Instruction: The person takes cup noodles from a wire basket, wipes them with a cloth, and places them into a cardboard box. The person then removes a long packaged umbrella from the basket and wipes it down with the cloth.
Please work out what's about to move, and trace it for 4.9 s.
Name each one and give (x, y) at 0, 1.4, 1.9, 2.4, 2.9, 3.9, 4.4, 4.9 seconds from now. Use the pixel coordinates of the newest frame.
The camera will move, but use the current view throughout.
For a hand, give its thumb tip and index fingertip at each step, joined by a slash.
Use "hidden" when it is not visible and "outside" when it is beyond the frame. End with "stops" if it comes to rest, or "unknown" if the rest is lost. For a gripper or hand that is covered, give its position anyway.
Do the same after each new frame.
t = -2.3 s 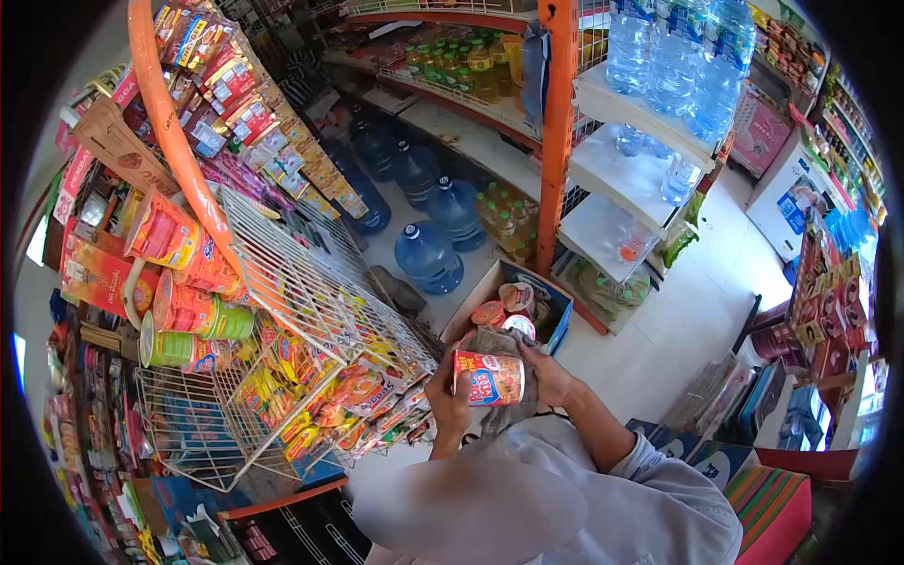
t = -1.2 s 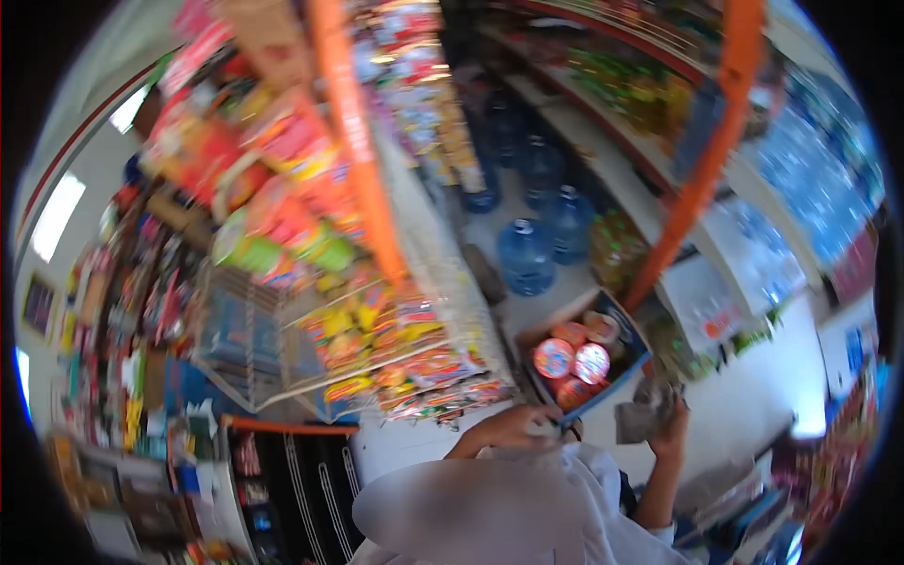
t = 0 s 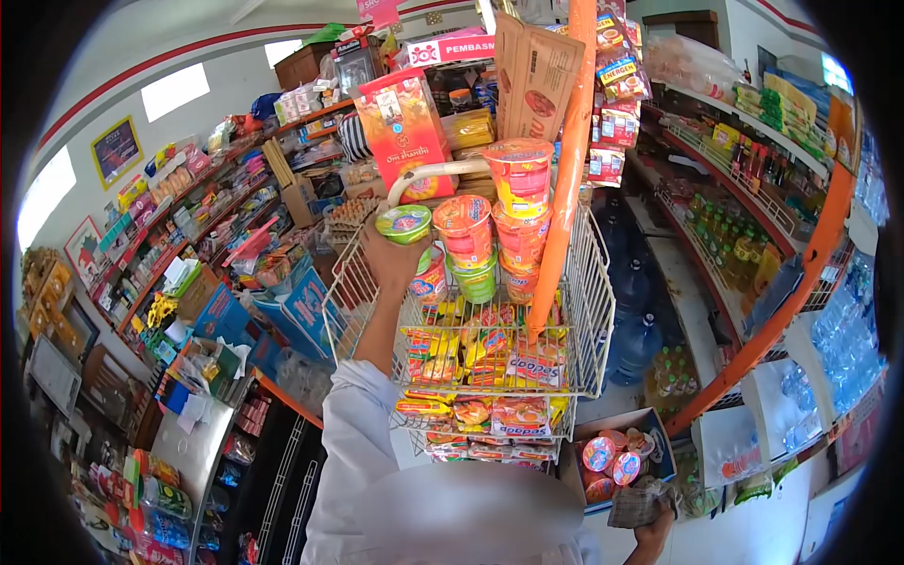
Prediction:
grey checked cloth: (637, 503) hidden (613, 434) (596, 466) (599, 468) (636, 464) (619, 496) (632, 490)
green Pop Mie noodle cup: (404, 226) (580, 447) (588, 513) (573, 485) (584, 483) (607, 478) (600, 458) (598, 459)
left hand: (427, 237)/(372, 214) (564, 463)/(568, 441) (586, 525)/(595, 486) (584, 493)/(592, 451) (592, 488)/(601, 447) (619, 500)/(628, 454) (607, 488)/(611, 431) (605, 495)/(615, 437)
right hand: (661, 498)/(656, 486) (559, 519)/(583, 466) (608, 449)/(620, 421) (584, 480)/(600, 451) (590, 483)/(604, 455) (623, 469)/(633, 441) (624, 493)/(631, 467) (641, 494)/(633, 466)

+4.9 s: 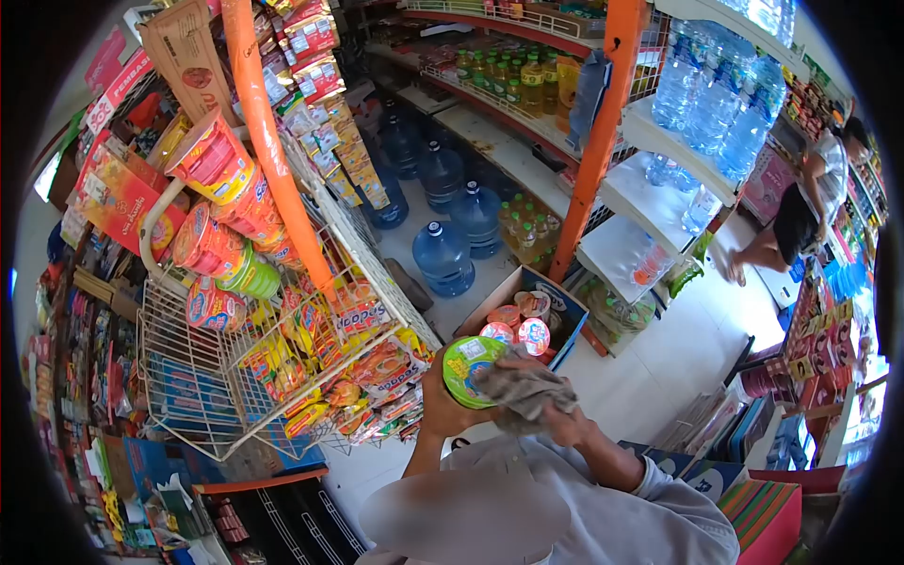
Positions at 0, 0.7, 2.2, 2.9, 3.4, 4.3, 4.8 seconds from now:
grey checked cloth: (527, 391) (506, 374) (530, 324) (536, 322) (529, 426) (529, 396) (522, 433)
green Pop Mie noodle cup: (475, 371) (466, 334) (497, 355) (492, 352) (496, 376) stops
left hand: (505, 407)/(472, 344) (481, 343)/(465, 323) (513, 370)/(487, 333) (515, 366)/(494, 333) (496, 408)/(489, 350) (502, 376)/(496, 356) (511, 401)/(474, 347)
right hand: (539, 392)/(510, 365) (503, 393)/(507, 347) (541, 329)/(518, 327) (550, 327)/(530, 312) (507, 339)/(488, 348) (539, 338)/(506, 339) (513, 351)/(489, 365)

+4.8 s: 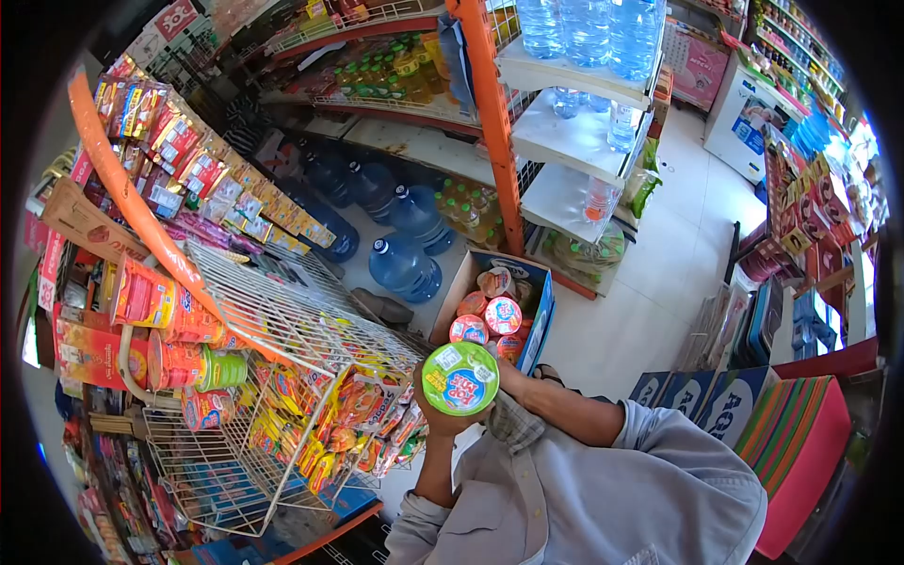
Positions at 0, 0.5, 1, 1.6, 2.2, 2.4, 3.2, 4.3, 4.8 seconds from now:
grey checked cloth: (514, 421) (521, 416) (513, 348) (521, 356) (530, 342) (534, 342) (542, 336) (412, 415) (444, 393)
green Pop Mie noodle cup: (460, 380) (468, 381) (436, 355) (522, 302) stops
orange and yellow noodle cup: (177, 363) (177, 363) (177, 363) (177, 363) (177, 363) (177, 363) (160, 372) (395, 376) (414, 399)
left hand: (480, 399)/(425, 361) (492, 409)/(444, 365) (400, 362)/(416, 338) (461, 382)/(460, 373) (426, 429)/(427, 413) (364, 522)/(360, 493) (176, 362)/(147, 376) (430, 417)/(381, 384) (455, 409)/(403, 374)
right hand: (473, 346)/(459, 366) (470, 357)/(460, 368) (484, 342)/(484, 326) (521, 302)/(515, 311) (538, 308)/(529, 314) (545, 318)/(533, 322) (554, 314)/(530, 320) (455, 462)/(413, 427) (467, 437)/(445, 409)

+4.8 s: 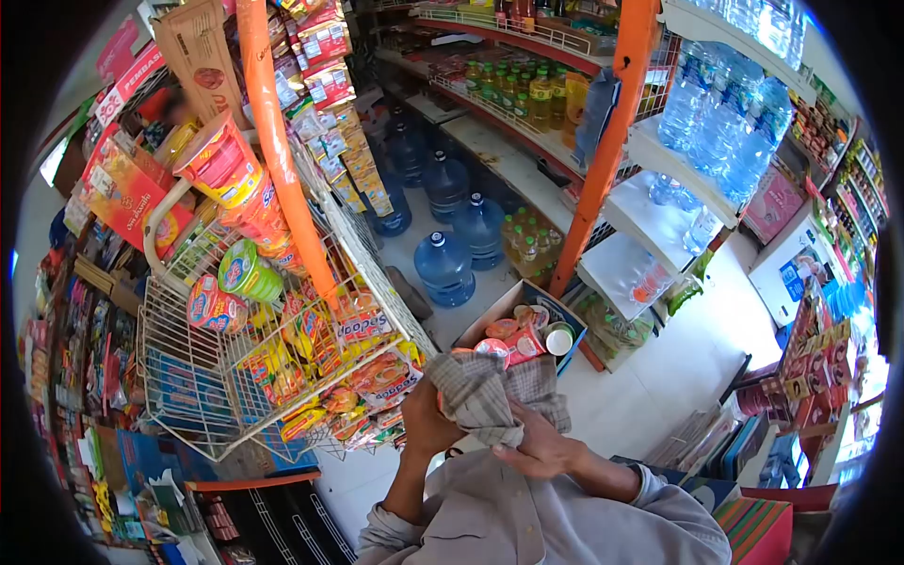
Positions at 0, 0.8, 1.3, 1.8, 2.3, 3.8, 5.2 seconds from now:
grey checked cloth: (492, 395) (499, 402) (484, 377) (487, 385) (491, 410) (530, 368) (519, 366)
orange and yellow noodle cup: (452, 391) (461, 414) (483, 426) (466, 411) (481, 433) (461, 413) (476, 373)
left hand: (487, 414)/(454, 364) (487, 438)/(458, 383) (502, 450)/(474, 395) (493, 436)/(459, 382) (501, 454)/(475, 399) (487, 451)/(447, 388) (513, 390)/(471, 348)
right hand: (497, 443)/(484, 411) (519, 436)/(497, 420) (489, 404)/(481, 381) (496, 405)/(482, 385) (490, 399)/(472, 379) (552, 398)/(527, 347) (516, 402)/(501, 365)

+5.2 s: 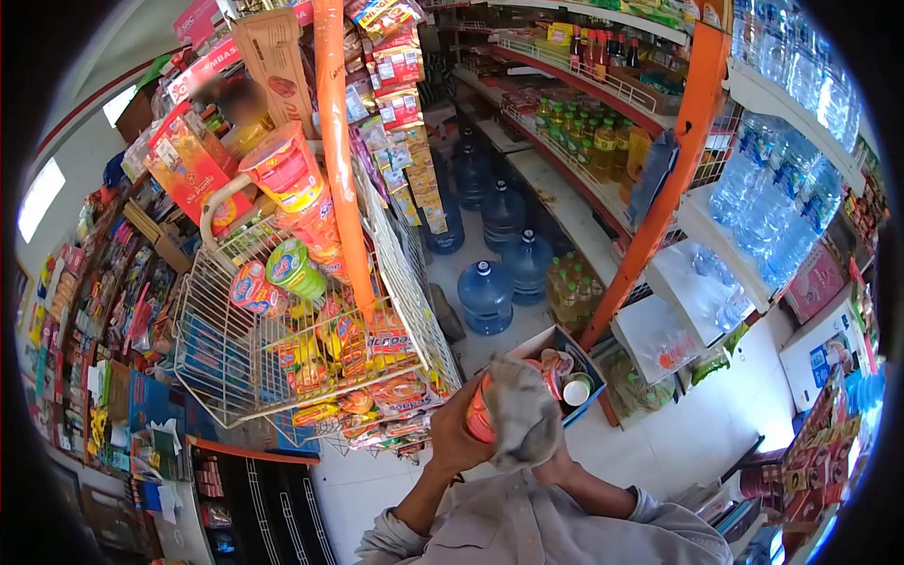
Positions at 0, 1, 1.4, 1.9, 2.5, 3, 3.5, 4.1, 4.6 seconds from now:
grey checked cloth: (524, 412) (547, 409) (544, 454) (522, 436) (535, 468) (522, 443) (509, 458) (546, 453) (560, 435)
orange and yellow noodle cup: (483, 410) (504, 413) (508, 453) (494, 423) (502, 461) (492, 434) (494, 441) (518, 425) (525, 405)
left hand: (513, 433)/(484, 386) (518, 436)/(482, 383) (508, 476)/(536, 421) (488, 400)/(504, 400) (500, 487)/(530, 429) (505, 438)/(497, 401) (511, 452)/(499, 414) (492, 401)/(510, 395) (505, 380)/(524, 383)
right hand: (513, 444)/(508, 408) (525, 421)/(530, 391) (538, 408)/(505, 413) (537, 431)/(524, 407) (514, 452)/(505, 429) (516, 457)/(505, 433) (502, 470)/(495, 440) (544, 449)/(534, 428) (543, 443)/(556, 418)

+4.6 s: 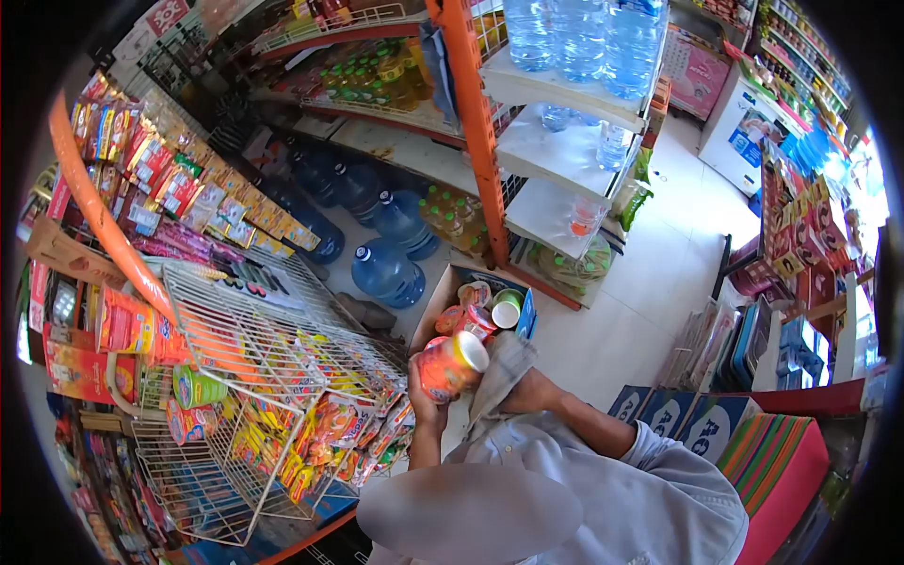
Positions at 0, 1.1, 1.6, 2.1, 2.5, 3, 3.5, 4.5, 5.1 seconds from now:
grey checked cloth: (501, 374) (518, 372) (448, 380) (423, 405) (420, 450) (383, 461) (364, 478) (400, 464) (419, 434)
orange and yellow noodle cup: (451, 366) (449, 285) stops
pink Pop Mie noodle cup: (194, 421) (194, 421) (194, 421) (194, 421) (184, 424) (243, 510) hidden hidden (362, 472)
left hand: (411, 359)/(435, 347) (452, 390)/(447, 386) (317, 515)/(312, 500) (207, 424)/(182, 439) (190, 408)/(172, 425) (276, 517)/(215, 502) (359, 462)/(342, 445) (403, 459)/(369, 438) (397, 489)/(333, 459)
right hand: (489, 391)/(486, 361) (515, 379)/(505, 360) (417, 392)/(403, 379) (383, 396)/(365, 379) (378, 446)/(366, 423) (348, 456)/(331, 434) (391, 509)/(358, 487) (421, 480)/(392, 447) (408, 426)/(394, 405)

